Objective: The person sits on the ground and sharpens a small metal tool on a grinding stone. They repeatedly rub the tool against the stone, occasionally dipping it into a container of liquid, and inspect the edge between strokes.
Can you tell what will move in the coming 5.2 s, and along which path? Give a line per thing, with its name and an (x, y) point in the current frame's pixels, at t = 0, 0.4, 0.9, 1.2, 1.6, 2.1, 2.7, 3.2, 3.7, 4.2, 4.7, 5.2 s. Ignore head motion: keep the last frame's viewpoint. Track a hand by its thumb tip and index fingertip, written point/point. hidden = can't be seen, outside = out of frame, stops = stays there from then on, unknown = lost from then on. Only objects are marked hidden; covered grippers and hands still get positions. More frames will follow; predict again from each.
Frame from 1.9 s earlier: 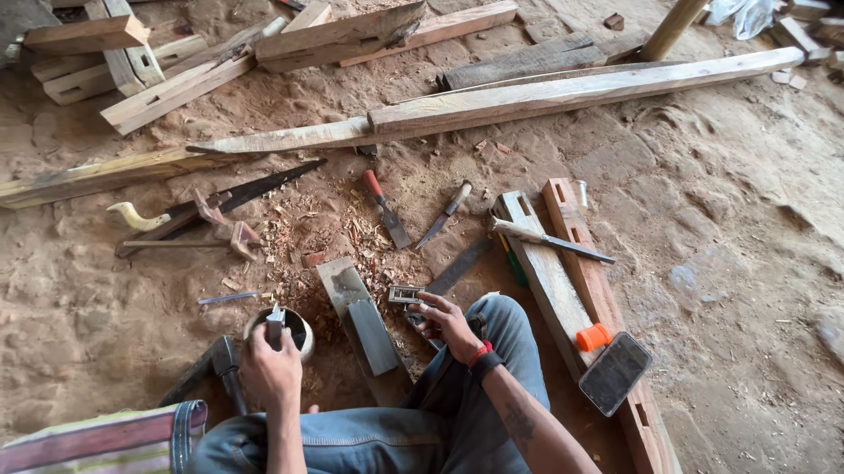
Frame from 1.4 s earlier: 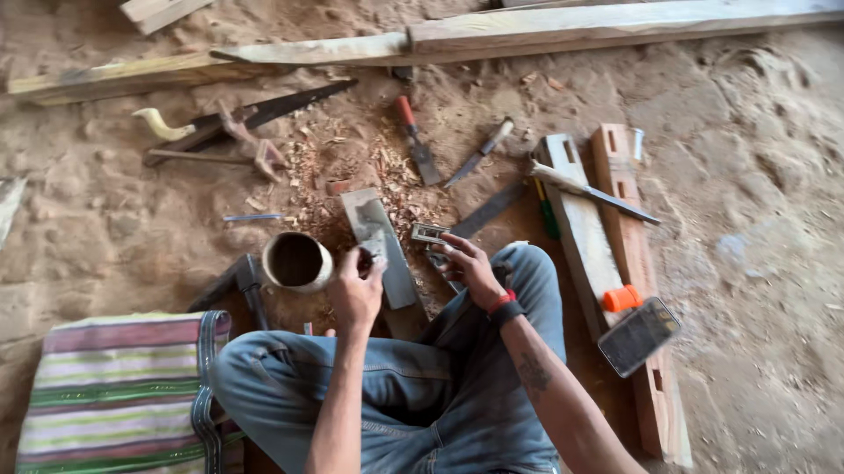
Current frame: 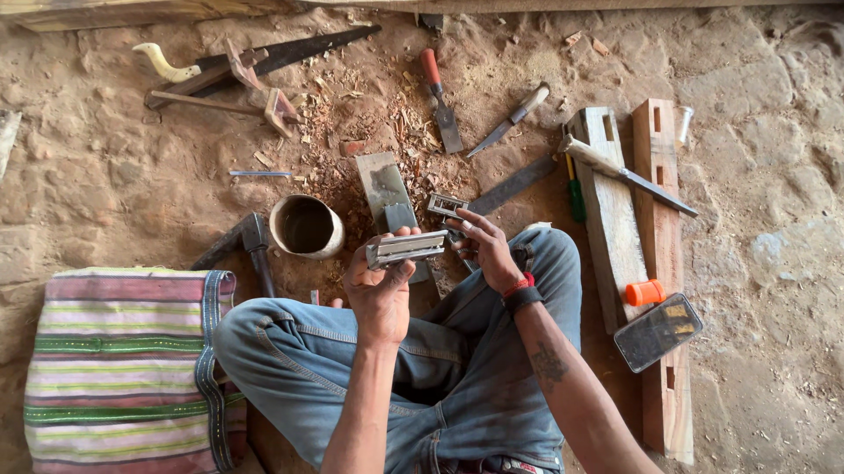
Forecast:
small metal blade holder: (406, 248) (408, 251) (410, 250) (408, 246) (405, 244) (410, 230) (401, 223) (398, 244) stops
left hand: (408, 266)/(389, 241) (411, 271)/(390, 241) (411, 268)/(393, 240) (405, 264)/(389, 240) (403, 262)/(387, 240) (405, 248)/(393, 228) (361, 221)/(406, 219) (373, 252)/(392, 231) (388, 257)/(392, 232) (391, 251)/(397, 235) (374, 247)/(396, 229) (397, 258)/(402, 235)
right hand: (468, 226)/(459, 211) (468, 226)/(459, 211) (465, 226)/(458, 211) (455, 231)/(452, 215) (454, 238)/(451, 216) (446, 232)/(432, 212) (419, 236)/(416, 215) (414, 248)/(416, 216) (411, 261)/(406, 222) (421, 250)/(423, 223) (424, 240)/(424, 220) (447, 226)/(449, 230)

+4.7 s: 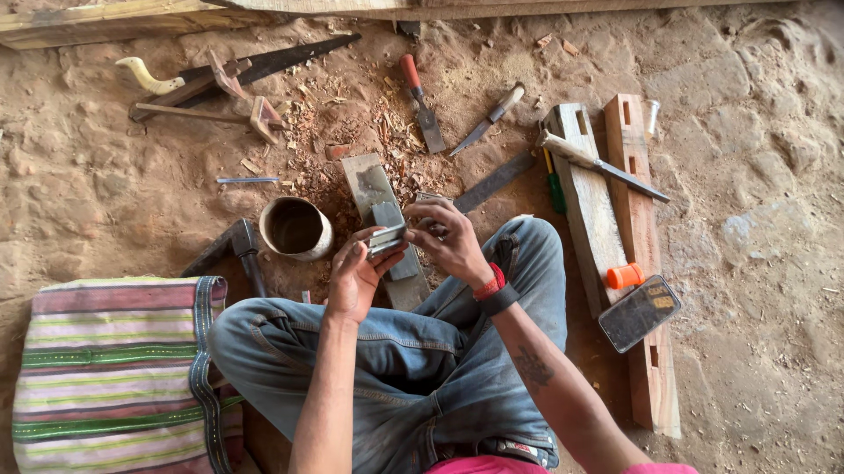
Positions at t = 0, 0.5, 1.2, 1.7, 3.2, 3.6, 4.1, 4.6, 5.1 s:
small metal blade holder: (386, 241) (386, 244) (401, 251) (399, 264) (391, 257) stops
left hand: (360, 245)/(381, 227) (383, 255)/(387, 234) (418, 278)/(399, 244) (410, 289)/(398, 256) (404, 280)/(371, 242) (406, 279)/(377, 245) (407, 279)/(382, 247) (405, 280)/(382, 249) (400, 276)/(383, 249)
right hand: (409, 236)/(409, 217) (431, 223)/(433, 227) (421, 252)/(419, 248) (423, 268)/(417, 259) (427, 269)/(414, 243) (428, 273)/(412, 243) stops

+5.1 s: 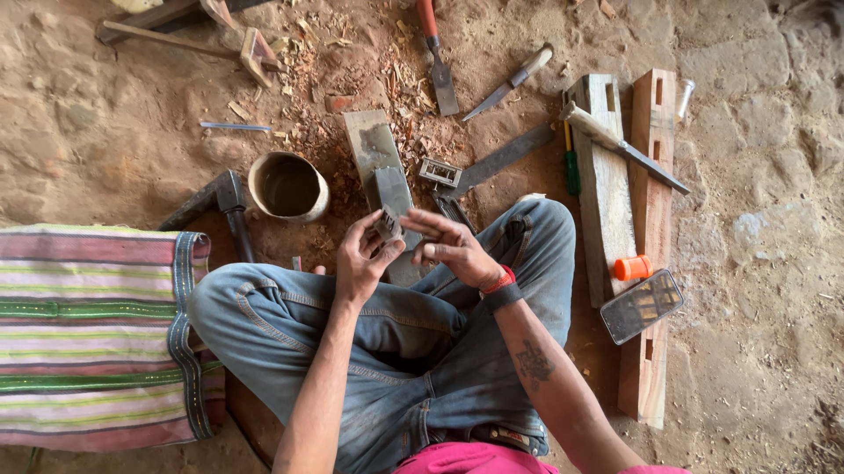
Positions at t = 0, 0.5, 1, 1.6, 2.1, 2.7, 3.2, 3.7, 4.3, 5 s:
small metal blade holder: (386, 228) (368, 213) (366, 211) (372, 215) (377, 212) (389, 217) (387, 201) (385, 219) (394, 228) (379, 161)
left hand: (397, 245)/(380, 213) (370, 224)/(360, 205) (371, 224)/(360, 204) (378, 230)/(364, 208) (391, 230)/(362, 198) (386, 244)/(388, 222) (389, 223)/(380, 196) (378, 237)/(387, 219) (386, 243)/(389, 221) (382, 193)/(384, 172)
right hand: (428, 251)/(411, 213) (383, 247)/(411, 192) (422, 220)/(412, 206) (401, 249)/(428, 207) (392, 255)/(418, 204) (403, 293)/(401, 230) (395, 281)/(402, 213) (390, 278)/(391, 225) (391, 297)/(403, 224) (386, 238)/(393, 173)

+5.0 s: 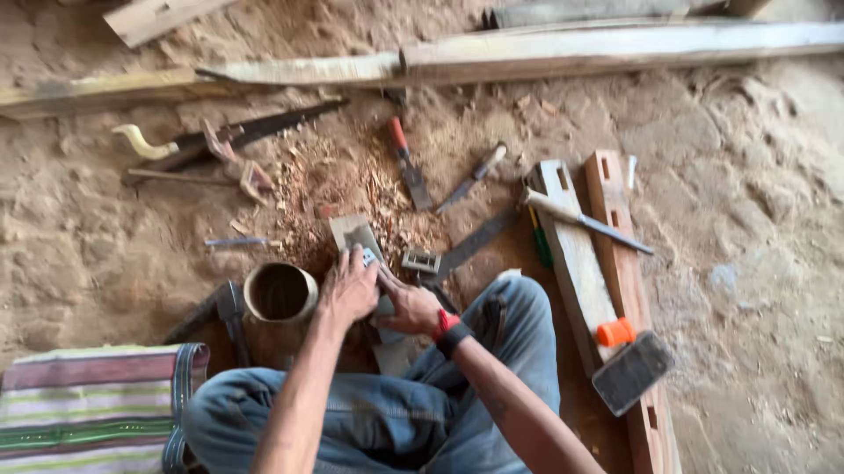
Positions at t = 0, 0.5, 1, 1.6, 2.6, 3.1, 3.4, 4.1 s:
small metal blade holder: (368, 259) (367, 259) (368, 264) (378, 316) (386, 274) (388, 276) (393, 317) (376, 277)
left hand: (372, 288)/(373, 268) (371, 289)/(372, 268) (374, 289)/(371, 263) (380, 334)/(378, 311) (376, 290)/(384, 272) (380, 293)/(385, 277) (376, 321)/(385, 305) (372, 292)/(372, 275)
right hand: (380, 330)/(382, 269) (382, 327)/(379, 268) (389, 319)/(378, 267) (396, 336)/(384, 317) (403, 296)/(390, 278) (403, 296)/(392, 282) (402, 327)/(393, 314) (392, 298)/(384, 286)

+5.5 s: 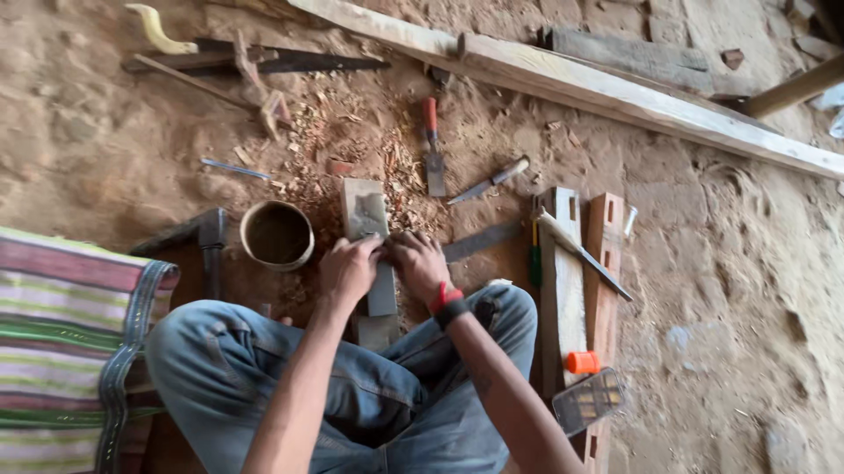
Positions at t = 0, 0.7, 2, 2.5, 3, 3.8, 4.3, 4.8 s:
small metal blade holder: (382, 246) (384, 294) (371, 245) (369, 246) (368, 240) (369, 294) stops
left hand: (373, 256)/(379, 243) (372, 294)/(380, 277) (363, 261)/(364, 248) (364, 261)/(362, 249) (361, 256)/(361, 242) (363, 298)/(363, 280) stops
right hand: (394, 264)/(386, 251) (393, 307)/(386, 292) (379, 265)/(374, 248) (380, 273)/(374, 258) (379, 265)/(371, 245) (376, 309)/(368, 287) (380, 316)/(369, 289) (378, 307)/(371, 286)

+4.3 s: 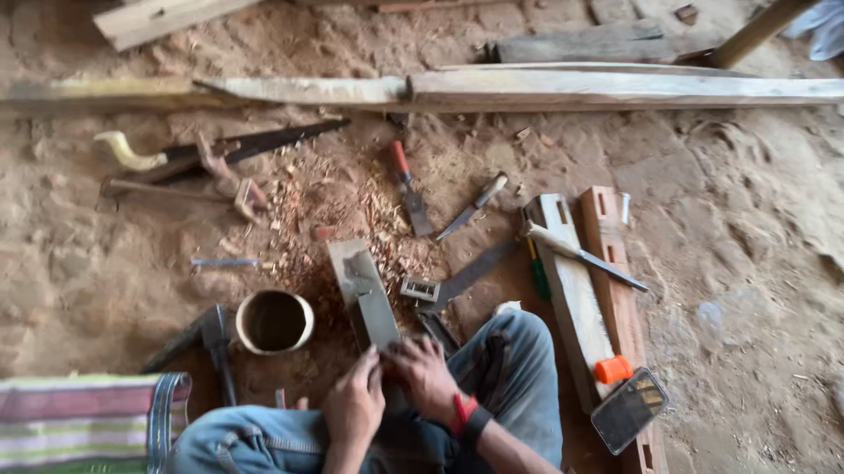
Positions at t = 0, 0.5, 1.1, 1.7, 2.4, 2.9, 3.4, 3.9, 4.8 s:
small metal blade holder: (382, 358) (383, 355) (370, 338) (363, 329) (372, 345) (367, 336) (364, 332) (363, 324) (355, 307)
left hand: (376, 361)/(374, 343) (377, 355)/(372, 337) (367, 350)/(362, 333) (367, 335)/(361, 321) (370, 351)/(361, 335) (365, 345)/(356, 336) (366, 343)/(357, 335) (361, 336)/(356, 325) (357, 311)/(349, 301)
right hand: (398, 370)/(381, 345) (393, 363)/(381, 343) (395, 356)/(373, 339) (389, 340)/(370, 325) (391, 356)/(376, 334) (383, 351)/(370, 332) (383, 346)/(369, 326) (379, 349)/(371, 328) (377, 314)/(362, 297)

